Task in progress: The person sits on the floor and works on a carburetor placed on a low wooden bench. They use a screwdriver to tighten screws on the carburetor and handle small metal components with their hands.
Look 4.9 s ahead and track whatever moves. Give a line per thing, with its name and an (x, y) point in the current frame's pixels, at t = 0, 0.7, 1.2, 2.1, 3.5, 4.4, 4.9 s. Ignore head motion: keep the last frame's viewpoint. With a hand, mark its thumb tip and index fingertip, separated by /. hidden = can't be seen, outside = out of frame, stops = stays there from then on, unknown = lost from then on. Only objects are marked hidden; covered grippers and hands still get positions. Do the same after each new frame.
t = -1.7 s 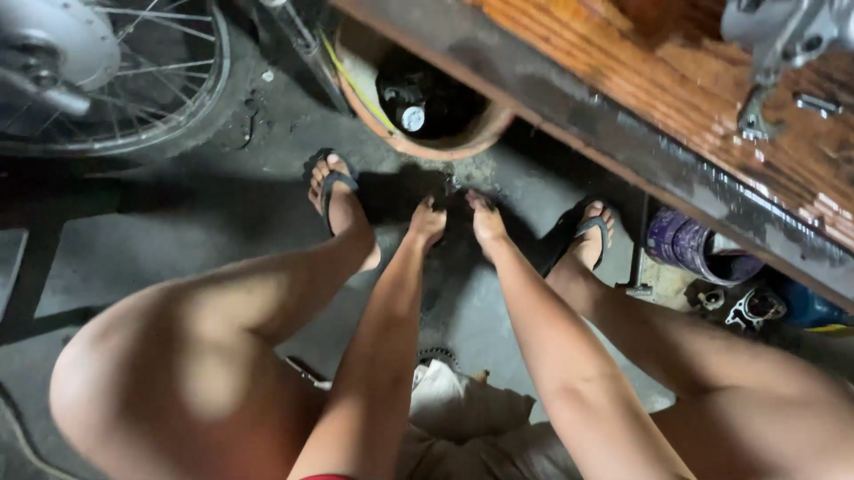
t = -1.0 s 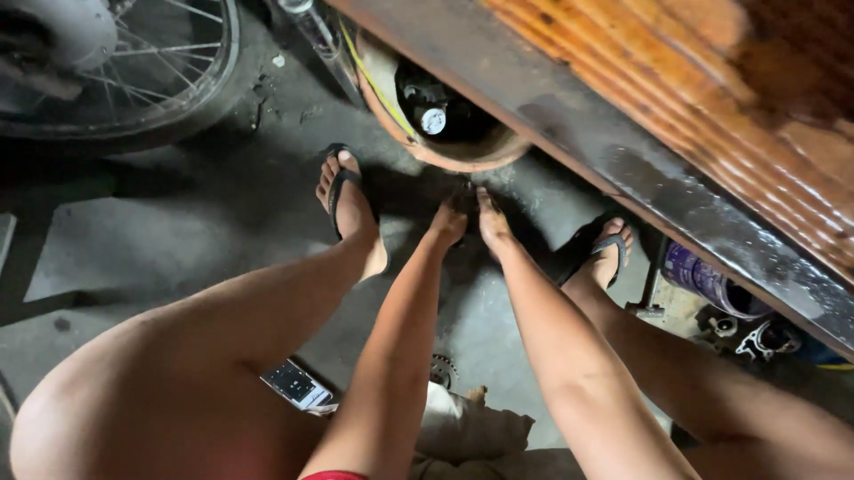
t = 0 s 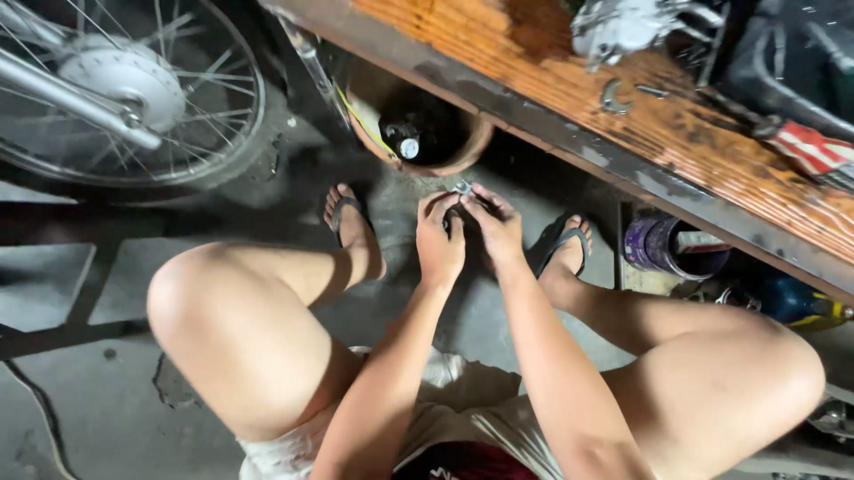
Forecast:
small silver carburetor cover: (466, 193) outside outside outside outside outside outside
dark grey rag: (450, 220) (767, 171) outside (845, 180) (551, 12) (512, 17) (512, 17)
left hand: (455, 217)/(462, 200) outside unknown
right hand: (461, 200)/(473, 187) outside outside outside outside (836, 92)/outside outside

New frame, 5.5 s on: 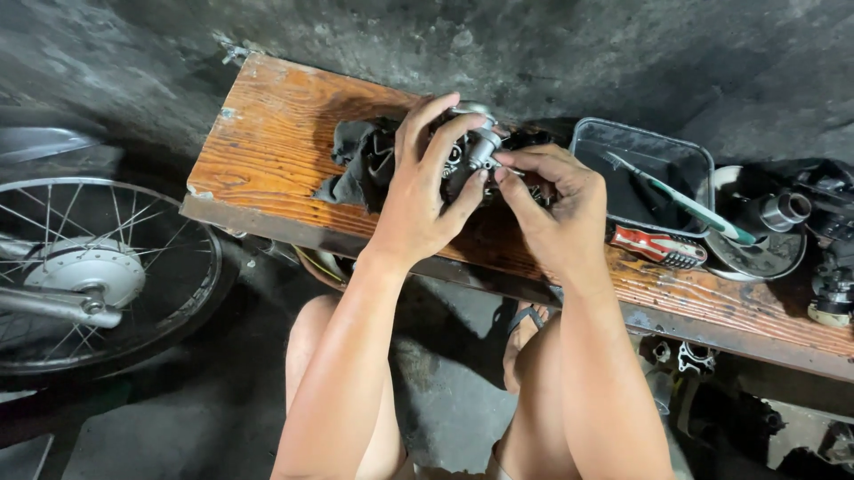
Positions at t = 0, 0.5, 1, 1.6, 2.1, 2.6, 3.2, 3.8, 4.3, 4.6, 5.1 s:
small silver carburetor cover: (482, 149) (483, 149) (485, 149) (496, 159) (497, 161) (496, 158) stops
small metal screw: hidden hidden hidden hidden hidden (555, 203) (553, 206) (513, 160) (509, 161) (510, 169) (507, 161)
left hand: (479, 183)/(481, 123) (477, 170)/(486, 117) (489, 168)/(485, 119) (492, 168)/(499, 132) (494, 170)/(500, 133) (486, 181)/(499, 129) (487, 184)/(499, 133) stops
right hand: (504, 180)/(498, 162) (503, 171)/(494, 159) (536, 182)/(507, 139) (556, 261)/(554, 244) (554, 223)/(557, 201) (551, 209)/(561, 208) (544, 211)/(551, 200) (521, 172)/(522, 158) (523, 172)/(517, 161) (524, 180)/(520, 164) (513, 169)/(518, 152)

